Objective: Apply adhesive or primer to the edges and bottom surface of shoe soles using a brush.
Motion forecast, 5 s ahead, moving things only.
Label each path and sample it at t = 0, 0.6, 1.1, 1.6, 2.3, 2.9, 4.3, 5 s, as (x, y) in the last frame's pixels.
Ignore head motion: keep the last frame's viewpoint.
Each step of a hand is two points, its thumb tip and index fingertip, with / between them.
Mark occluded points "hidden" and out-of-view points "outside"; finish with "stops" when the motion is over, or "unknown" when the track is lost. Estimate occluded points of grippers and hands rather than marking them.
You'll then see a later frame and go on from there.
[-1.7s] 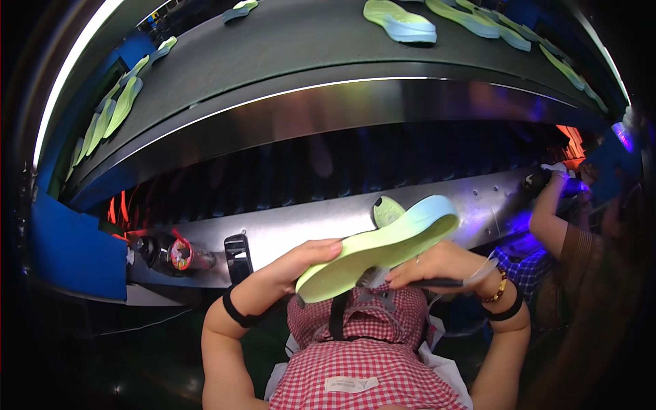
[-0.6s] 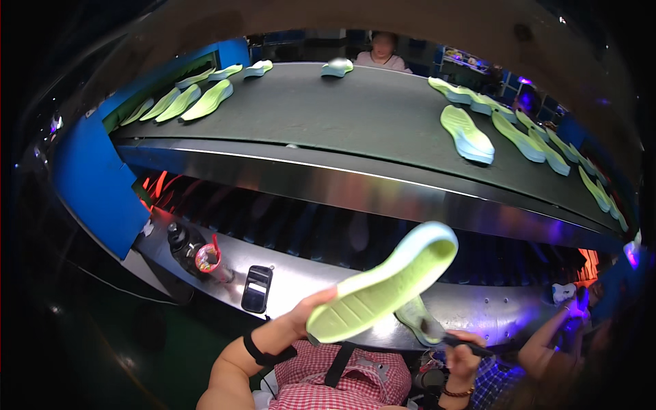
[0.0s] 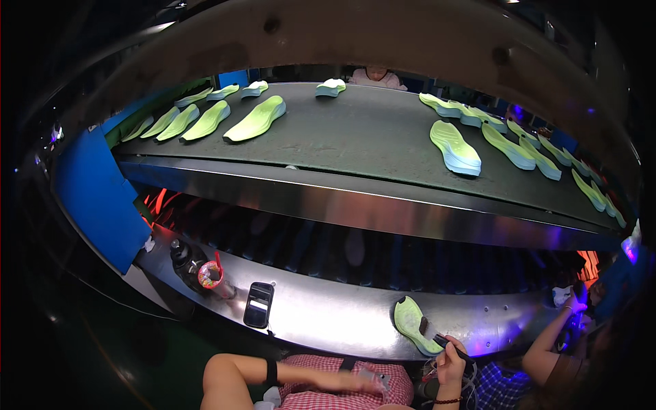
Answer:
black glue brush with tube: (447, 344) (441, 340) (439, 342) (448, 347) (436, 360) (429, 355) (430, 333) (430, 333)
left hand: (363, 378)/(378, 376) (365, 372)/(371, 371) (458, 183)/(451, 162) (371, 331)/(389, 326) outside (336, 402)/(351, 395) (317, 391)/(337, 391) (320, 397)/(339, 391)
right hand: (450, 344)/(449, 338) (443, 338)/(442, 332) (442, 340)/(442, 335) (447, 354)/(450, 346) (442, 368)/(442, 360) (432, 361)/(434, 354) (433, 332)/(422, 337) (375, 409)/(370, 394)

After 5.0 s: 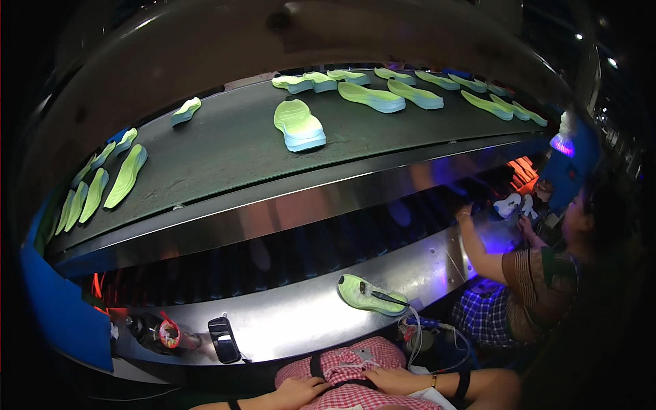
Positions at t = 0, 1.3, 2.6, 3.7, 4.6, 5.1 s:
black glue brush with tube: (383, 296) (383, 296) (383, 296) (383, 288) (352, 293) (343, 279)
green and blue shoe sole: (298, 125) (298, 125) (298, 125) (267, 207) (329, 311) (334, 313)
left hand: (321, 398)/(334, 384) (318, 390)/(316, 387) (311, 365)/(309, 354) (273, 270)/(283, 244) (295, 300)/(333, 291) (299, 304)/(331, 293)
right hand: (377, 385)/(364, 375) (378, 383)/(383, 381) (372, 359)/(366, 356) (379, 287)/(380, 285) (353, 297)/(349, 290) (338, 282)/(336, 275)

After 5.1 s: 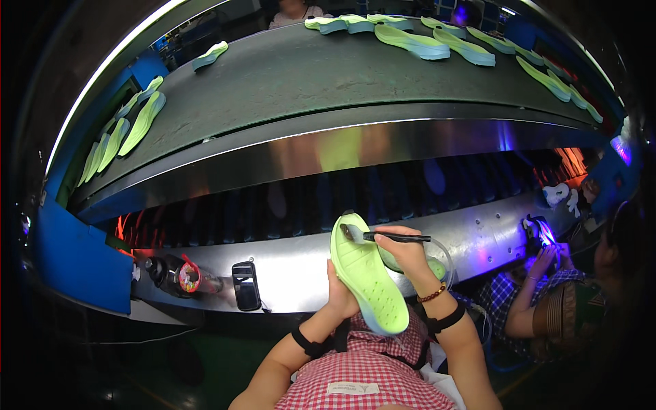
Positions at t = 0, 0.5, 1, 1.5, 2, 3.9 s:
black glue brush with tube: (384, 237) (392, 265) (384, 300) (391, 311) (390, 285) (417, 299)
green and blue shoe sole: (367, 275) (347, 268) (332, 259) (286, 250) (302, 218) (330, 260)
left hand: (330, 258)/(367, 249) (310, 250)/(353, 241) (289, 250)/(346, 235) (241, 259)/(292, 221) (270, 262)/(321, 227) (287, 242)/(317, 231)
right hand: (377, 240)/(375, 231) (383, 277)/(377, 264) (375, 304)/(367, 292) (387, 318)/(379, 306) (389, 298)/(381, 284) (414, 312)/(412, 294)

